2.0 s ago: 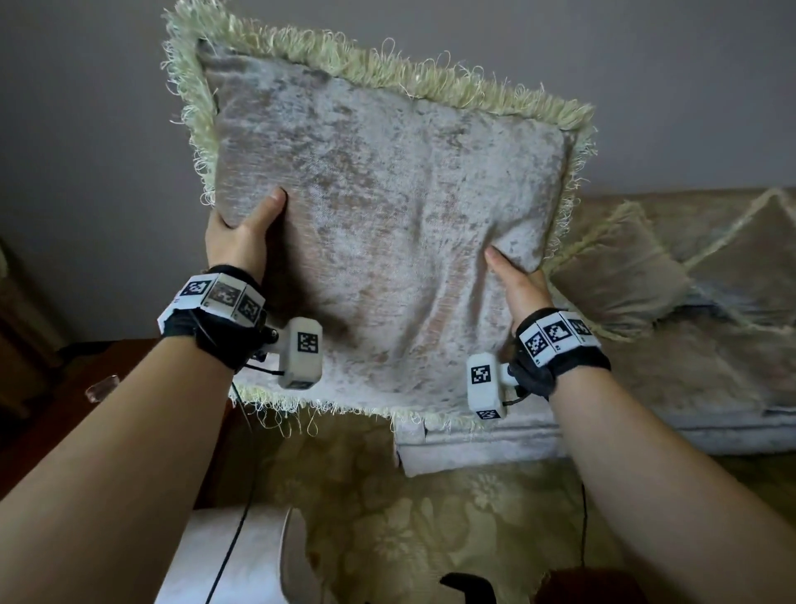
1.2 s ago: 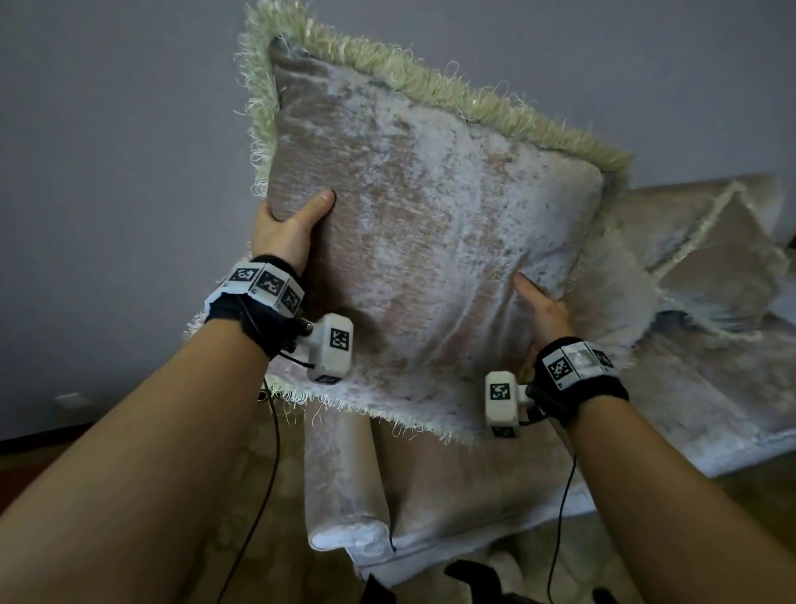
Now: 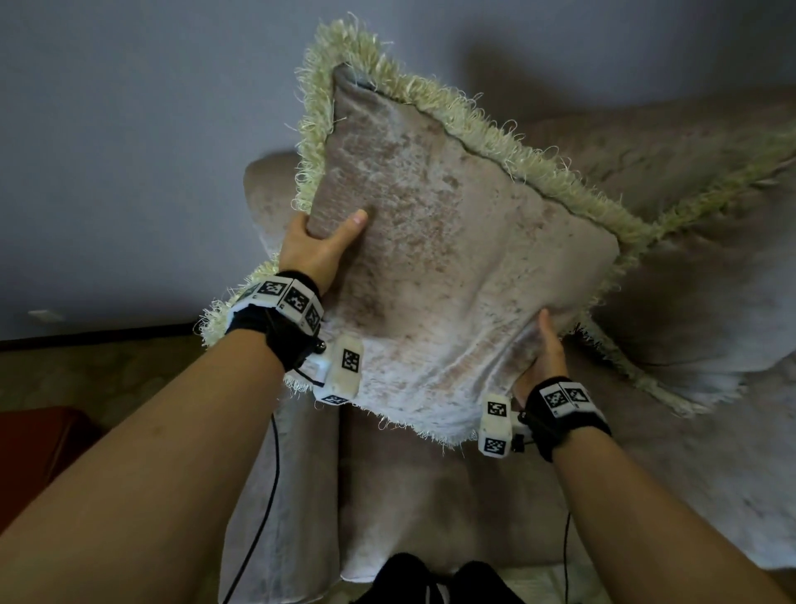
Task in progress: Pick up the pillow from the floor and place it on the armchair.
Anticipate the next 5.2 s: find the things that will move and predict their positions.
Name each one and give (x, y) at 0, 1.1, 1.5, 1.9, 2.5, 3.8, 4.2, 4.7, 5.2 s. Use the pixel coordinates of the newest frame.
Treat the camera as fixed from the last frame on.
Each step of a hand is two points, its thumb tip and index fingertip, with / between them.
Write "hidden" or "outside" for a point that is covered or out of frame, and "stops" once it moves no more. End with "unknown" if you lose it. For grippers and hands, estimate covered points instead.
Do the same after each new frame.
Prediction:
fringed beige velvet pillow: (442, 255) (436, 271) (432, 268) (439, 285) (326, 480) hidden hidden hidden hidden
left hand: (363, 213)/(332, 210) (407, 239)/(366, 238) (400, 254)/(356, 234) (400, 235)/(354, 218) (41, 290)/(51, 250) unknown
right hand: (537, 303)/(520, 324) (494, 302)/(489, 332) (498, 278)/(511, 313) (538, 247)/(537, 272) (398, 264)/(396, 295) unknown

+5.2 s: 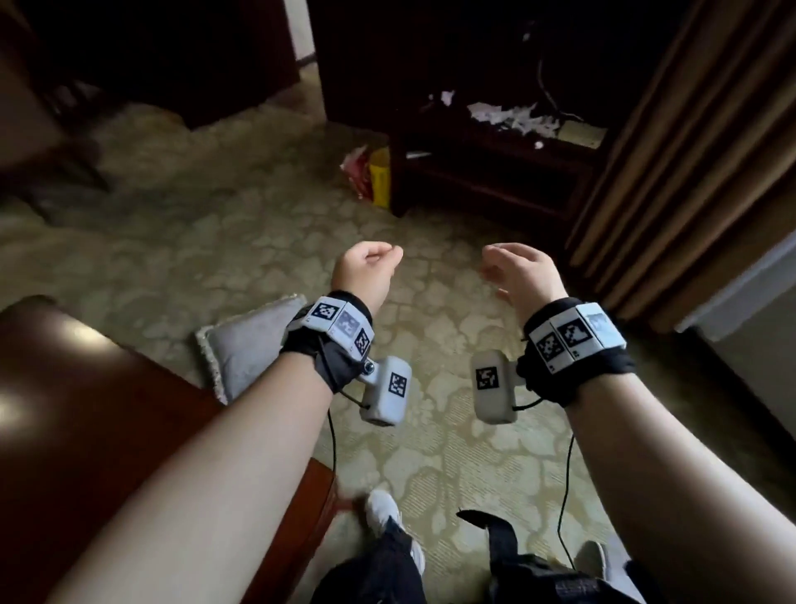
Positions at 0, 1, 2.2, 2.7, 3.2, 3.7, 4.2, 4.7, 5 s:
fringed beige velvet pillow: (252, 346) (252, 346) (252, 346) (252, 346) (257, 354) (258, 353) (244, 321) (156, 259) (62, 196)
left hand: (397, 249)/(395, 250) (167, 198)/(168, 208) (227, 334)/(237, 350) (253, 361)/(263, 392) (263, 368)/(270, 399) (260, 365)/(270, 397) (235, 344)/(248, 362) (139, 276)/(146, 315) (64, 208)/(66, 257)
right hand: (484, 249)/(479, 254) (209, 166)/(212, 165) (236, 277)/(240, 278) (245, 320)/(245, 313) (251, 329)/(252, 313) (249, 327)/(254, 320) (248, 288)/(253, 282) (173, 224)/(178, 224) (77, 158)/(79, 177)

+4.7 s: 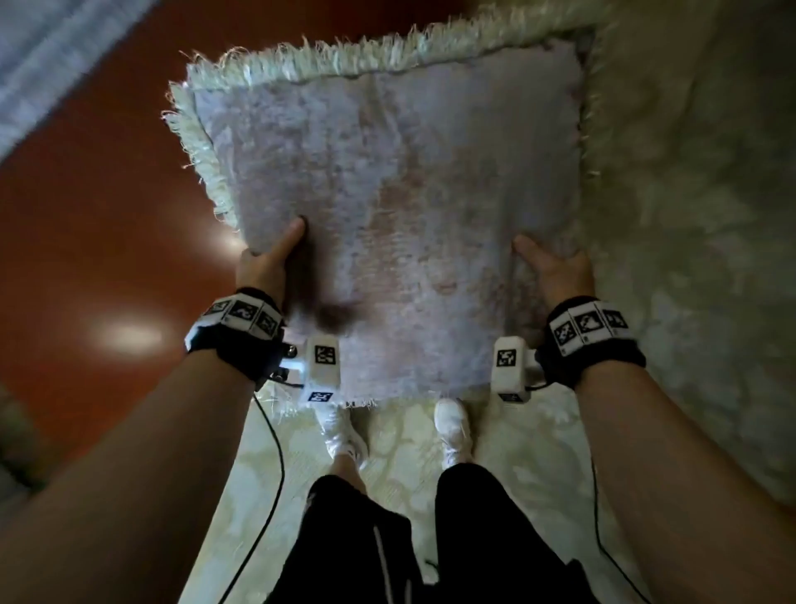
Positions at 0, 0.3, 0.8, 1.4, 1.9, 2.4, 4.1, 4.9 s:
fringed beige velvet pillow: (404, 224) (159, 7) hidden hidden hidden hidden hidden outside
left hand: (298, 221)/(285, 231) outside unknown
right hand: (515, 239)/(543, 239) outside/(490, 3) unknown

